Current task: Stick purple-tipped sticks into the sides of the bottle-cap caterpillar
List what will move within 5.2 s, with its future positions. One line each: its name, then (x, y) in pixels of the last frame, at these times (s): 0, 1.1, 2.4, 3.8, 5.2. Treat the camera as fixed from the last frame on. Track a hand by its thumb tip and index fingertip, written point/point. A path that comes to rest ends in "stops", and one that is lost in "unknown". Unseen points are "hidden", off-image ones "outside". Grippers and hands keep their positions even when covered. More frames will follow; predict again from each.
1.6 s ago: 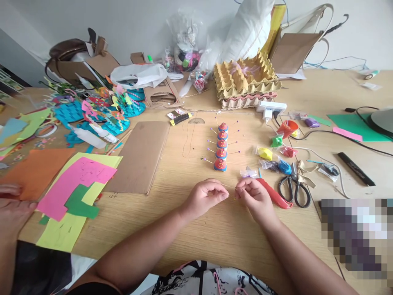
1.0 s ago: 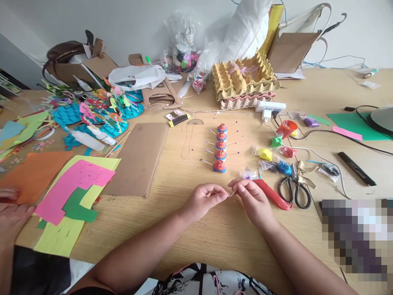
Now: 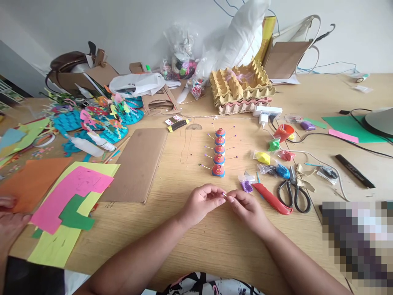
thin wooden stick with purple clay tip: (226, 196) (224, 194) (223, 196) (231, 202) (232, 203)
left hand: (226, 198)/(224, 194) (223, 193)/(223, 193) (222, 196)/(223, 191) (224, 206)/(225, 201) (223, 206)/(225, 205)

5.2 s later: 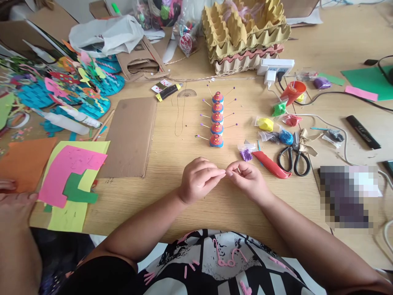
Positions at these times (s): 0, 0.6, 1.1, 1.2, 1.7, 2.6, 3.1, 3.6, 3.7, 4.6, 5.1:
left hand: (223, 174)/(225, 173) (220, 165)/(221, 166) (225, 178)/(228, 178) (225, 179)/(228, 178) (225, 178)/(228, 176) (223, 166)/(221, 169) (226, 171)/(225, 170) (226, 174)/(225, 174) stops
right hand: (226, 171)/(227, 176) (231, 166)/(229, 172) (228, 166)/(228, 171) (229, 165)/(228, 171) (230, 163)/(231, 170) (226, 172)/(227, 175) (225, 172)/(228, 180) (220, 178)/(229, 185) (219, 179)/(226, 184) (219, 176)/(228, 178) (218, 178)/(225, 180)

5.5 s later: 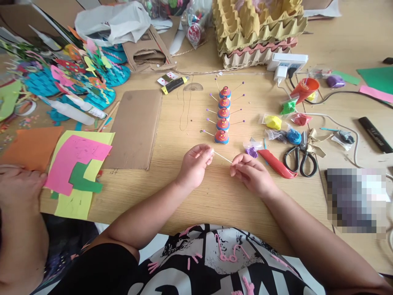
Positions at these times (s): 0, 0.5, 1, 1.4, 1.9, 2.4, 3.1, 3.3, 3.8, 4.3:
thin wooden stick with purple clay tip: (222, 157) (229, 163) stops
left hand: (215, 150)/(211, 151) (225, 160)/(223, 160) (225, 160)/(224, 159) (225, 161)/(223, 160) (227, 162)/(226, 158) (227, 164)/(228, 160) (225, 160)/(225, 163) (225, 160)/(225, 163) (226, 162)/(224, 166) (228, 164)/(228, 160)
right hand: (234, 165)/(234, 167) (231, 167)/(233, 173) (233, 166)/(235, 174) (232, 167)/(234, 175) stops

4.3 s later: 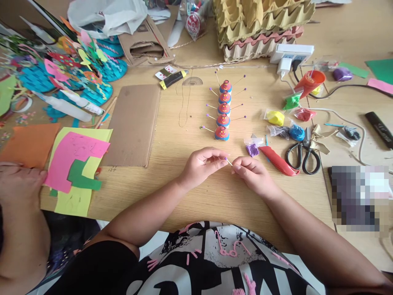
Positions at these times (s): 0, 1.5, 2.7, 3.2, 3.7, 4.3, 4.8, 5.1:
thin wooden stick with purple clay tip: (230, 163) (229, 163) (233, 163) (251, 137) (248, 124) (237, 127) (240, 127) (241, 127)
left hand: (228, 162)/(228, 157) (226, 159)/(226, 161) (230, 169)/(226, 174) (210, 145)/(214, 125) (221, 133)/(229, 125) (222, 132)/(229, 124) (223, 133)/(229, 127) (223, 135)/(228, 130)
right hand: (233, 165)/(234, 174) (232, 166)/(234, 174) (234, 162)/(237, 163) (245, 138)/(250, 144) (242, 126)/(245, 132) (234, 129)/(234, 132) (235, 131)/(237, 135) (236, 131)/(238, 136)

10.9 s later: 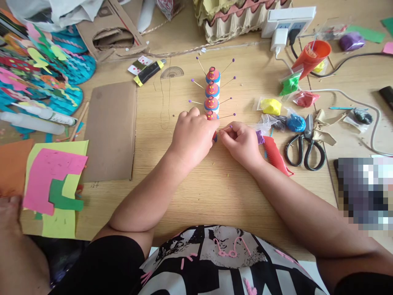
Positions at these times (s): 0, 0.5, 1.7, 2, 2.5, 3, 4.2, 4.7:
thin wooden stick with purple clay tip: (224, 129) (224, 128) (229, 132) stops

